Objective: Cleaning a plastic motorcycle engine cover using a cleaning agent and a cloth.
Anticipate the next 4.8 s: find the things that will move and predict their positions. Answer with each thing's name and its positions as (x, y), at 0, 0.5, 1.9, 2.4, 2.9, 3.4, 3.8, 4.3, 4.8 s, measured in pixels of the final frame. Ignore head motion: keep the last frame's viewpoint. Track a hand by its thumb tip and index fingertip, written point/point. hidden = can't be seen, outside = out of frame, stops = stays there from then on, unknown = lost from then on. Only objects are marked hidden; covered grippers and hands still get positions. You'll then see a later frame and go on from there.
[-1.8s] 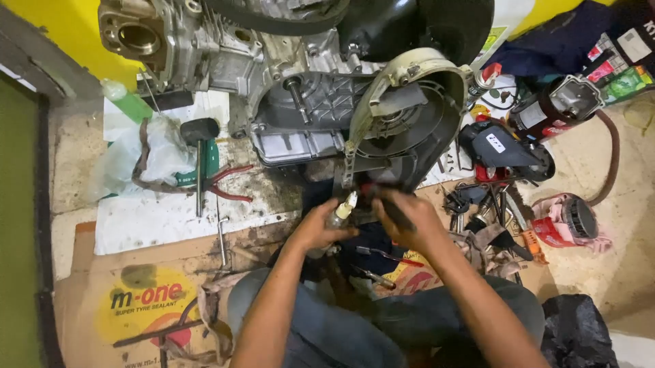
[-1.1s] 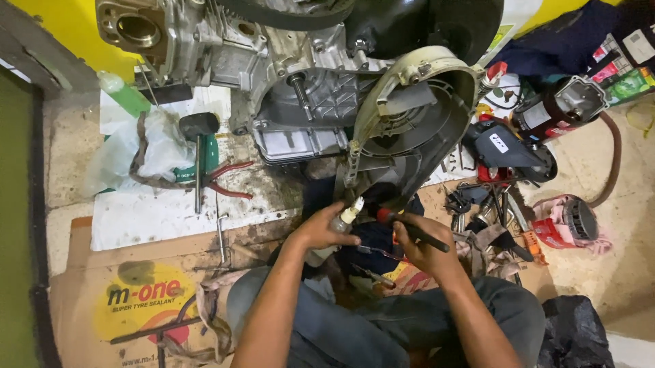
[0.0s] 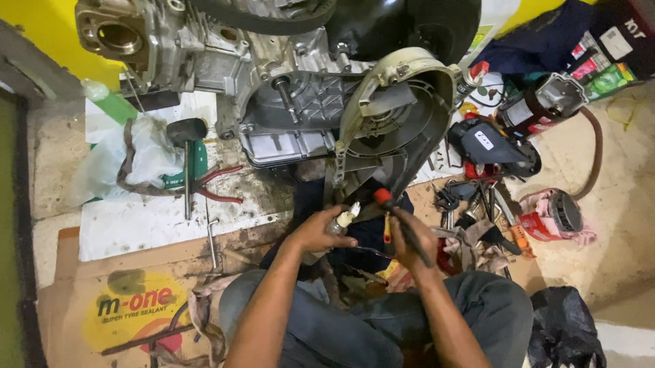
small clear spray bottle: (343, 220) (380, 202) (399, 180) (391, 179) (387, 184) (392, 187) (388, 192) (388, 194) (384, 185)
black brush with red collar: (399, 220) (440, 248) (446, 165) (435, 194) (417, 215) (446, 210) (429, 238) (431, 244) (426, 244)
left hand: (351, 244)/(341, 219) (397, 221)/(378, 185) (412, 206)/(414, 187) (410, 203)/(406, 184) (405, 208)/(402, 184) (408, 211)/(408, 181) (402, 210)/(405, 190) (403, 208)/(396, 201) (401, 193)/(395, 186)
right hand: (391, 223)/(391, 216) (433, 250)/(434, 236) (450, 192)/(452, 181) (442, 221)/(442, 208) (416, 227)/(415, 216) (438, 234)/(445, 216) (421, 248)/(423, 232) (423, 253)/(426, 237) (419, 251)/(421, 235)

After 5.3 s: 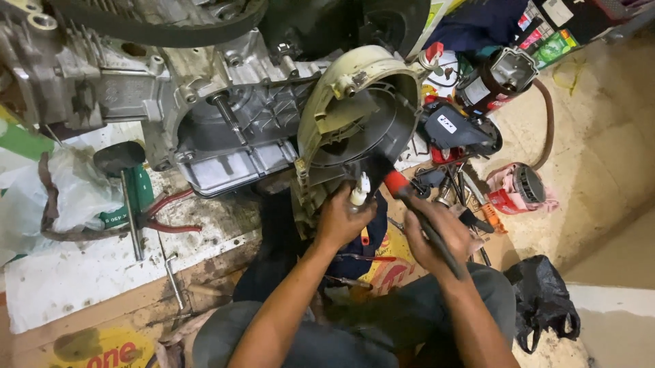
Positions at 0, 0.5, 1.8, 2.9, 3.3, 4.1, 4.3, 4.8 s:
grey motorcycle engine cover: (355, 125) (355, 125) (356, 141) (383, 250) (368, 242) (360, 239) stops
small clear spray bottle: (358, 196) (357, 204) (363, 224) (397, 315) hidden hidden hidden hidden
black brush with red collar: (417, 212) (408, 204) (412, 326) stops
left hand: (381, 207)/(364, 195) (375, 211)/(364, 201) (379, 240)/(371, 206) (406, 332)/(415, 297) (363, 269)/(357, 269) (337, 253)/(339, 248) (346, 259)/(341, 261) (358, 258)/(346, 279)
right hand: (406, 215)/(405, 204) (398, 199)/(398, 191) (377, 92)/(359, 60) (396, 333)/(429, 224) (371, 329)/(406, 218) (363, 325)/(403, 216) (366, 328)/(406, 218) (369, 326)/(402, 217)

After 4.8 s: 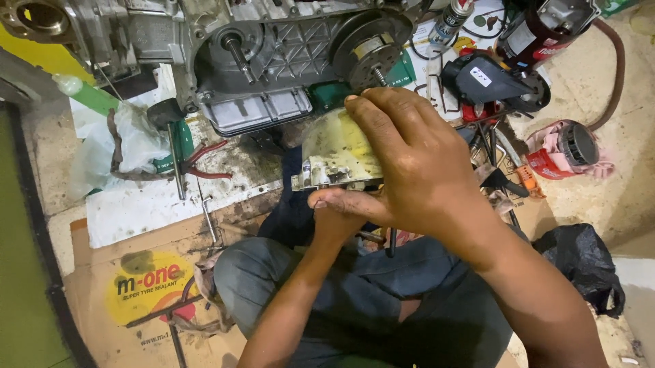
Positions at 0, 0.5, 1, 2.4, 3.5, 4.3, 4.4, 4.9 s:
grey motorcycle engine cover: (340, 151) (338, 150) (339, 150) (342, 175) (341, 156) (345, 132) (343, 131) (350, 120)
small clear spray bottle: hidden hidden hidden hidden (340, 218) (205, 206) (192, 182) (205, 175)
left hand: (362, 197)/(348, 213) (367, 196)/(362, 207) (365, 204)/(361, 211) (367, 226)/(359, 232) (358, 209)/(350, 201) (220, 186)/(200, 178) (205, 162)/(183, 154) (228, 170)/(190, 152)
right hand: (320, 203)/(349, 103) (323, 200)/(352, 101) (328, 202)/(353, 101) (323, 236)/(359, 135) (323, 209)/(355, 110) (334, 170)/(361, 72) (330, 169)/(359, 73) (325, 165)/(363, 65)

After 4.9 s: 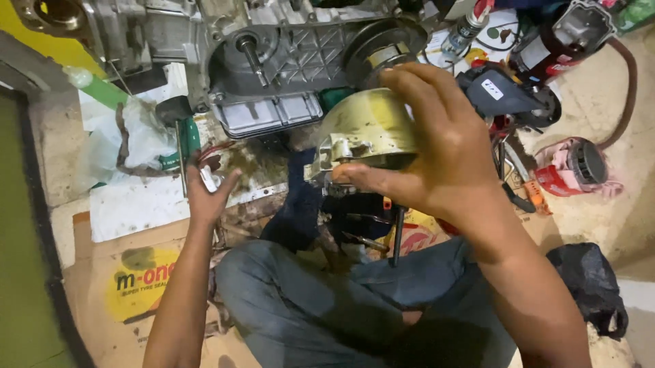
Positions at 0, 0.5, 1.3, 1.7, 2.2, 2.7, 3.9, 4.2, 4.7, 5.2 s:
grey motorcycle engine cover: (368, 133) (384, 133) (393, 129) (386, 133) (381, 132) (384, 128) (362, 149) (338, 176) (351, 179) (351, 172)
small clear spray bottle: (214, 178) (215, 198) (213, 212) (157, 191) (171, 193) (208, 141) (260, 160) (260, 160) hidden hidden
left hand: (235, 171)/(197, 151) (228, 187)/(202, 175) (212, 198)/(200, 191) (152, 168)/(140, 166) (160, 172)/(149, 172) (229, 136)/(219, 145) (319, 198)/(312, 180) (302, 221)/(280, 185) (314, 261)/(262, 154) (350, 247)/(303, 166)
right hand: (340, 177)/(386, 77) (409, 140)/(426, 73) (438, 97)/(452, 75) (451, 109)/(447, 79) (448, 115)/(442, 77) (451, 120)/(442, 74) (403, 182)/(401, 160) (365, 192)/(363, 198) (336, 194)/(349, 208) (348, 182)/(354, 194)

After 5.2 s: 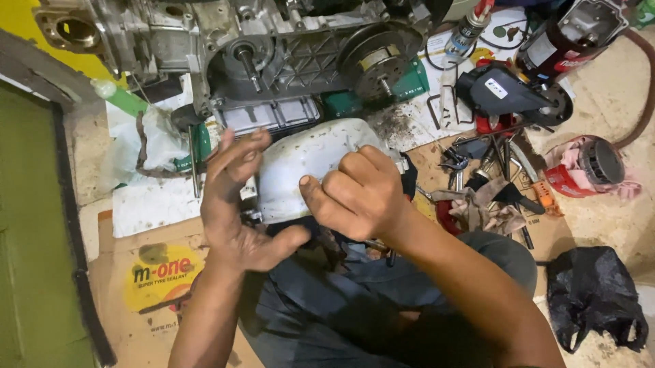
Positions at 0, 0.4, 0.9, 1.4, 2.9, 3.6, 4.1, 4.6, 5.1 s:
grey motorcycle engine cover: (307, 166) (321, 164) (329, 155) (322, 146) (336, 140) (342, 141) (343, 143) (338, 138) (330, 93)
black brush with red collar: (391, 256) (391, 256) (401, 214) (418, 202) (421, 183) (417, 175) (414, 173) (431, 193) (431, 193)
left hand: (305, 233)/(256, 158) (311, 208)/(261, 139) (308, 194)/(261, 121) (304, 173)/(264, 98) (312, 162)/(276, 101) (328, 173)/(286, 94) (329, 184)/(285, 103) (341, 162)/(303, 86) (319, 122)/(283, 47)
right hand: (305, 175)/(310, 185) (435, 140)/(440, 142) (380, 228)/(404, 227) (404, 216)/(430, 222) (411, 164)/(411, 172) (410, 157)/(408, 164) (409, 155)/(408, 163) (350, 245)/(349, 232) (276, 174)/(270, 157)

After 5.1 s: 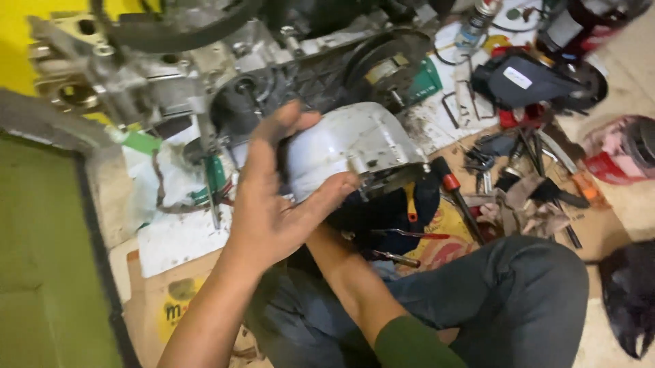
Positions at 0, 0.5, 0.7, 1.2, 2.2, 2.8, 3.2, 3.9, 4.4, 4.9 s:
grey motorcycle engine cover: (353, 151) (350, 162) (361, 170) (376, 176) (376, 179) (379, 176) (378, 176) (389, 187) (391, 185) (389, 182)
small clear spray bottle: hidden (298, 244) (377, 257) (400, 226) (396, 224) (387, 210) (371, 213) (394, 230) (402, 216) (408, 203)
left hand: (343, 182)/(295, 109) (337, 186)/(287, 114) (340, 177)/(288, 108) (340, 176)/(296, 113) (346, 187)/(300, 123) (347, 185)/(301, 122) (350, 185)/(301, 121) (364, 201)/(315, 136) (367, 195)/(320, 133) (363, 193)/(315, 128)
right hand: (296, 204)/(288, 188) (290, 251)/(283, 223) (363, 270)/(371, 233) (406, 194)/(389, 187) (385, 212)/(382, 203) (376, 215)/(381, 199) (366, 219)/(374, 198) (395, 204)/(396, 188) (394, 221)/(399, 213) (397, 205)/(405, 198)

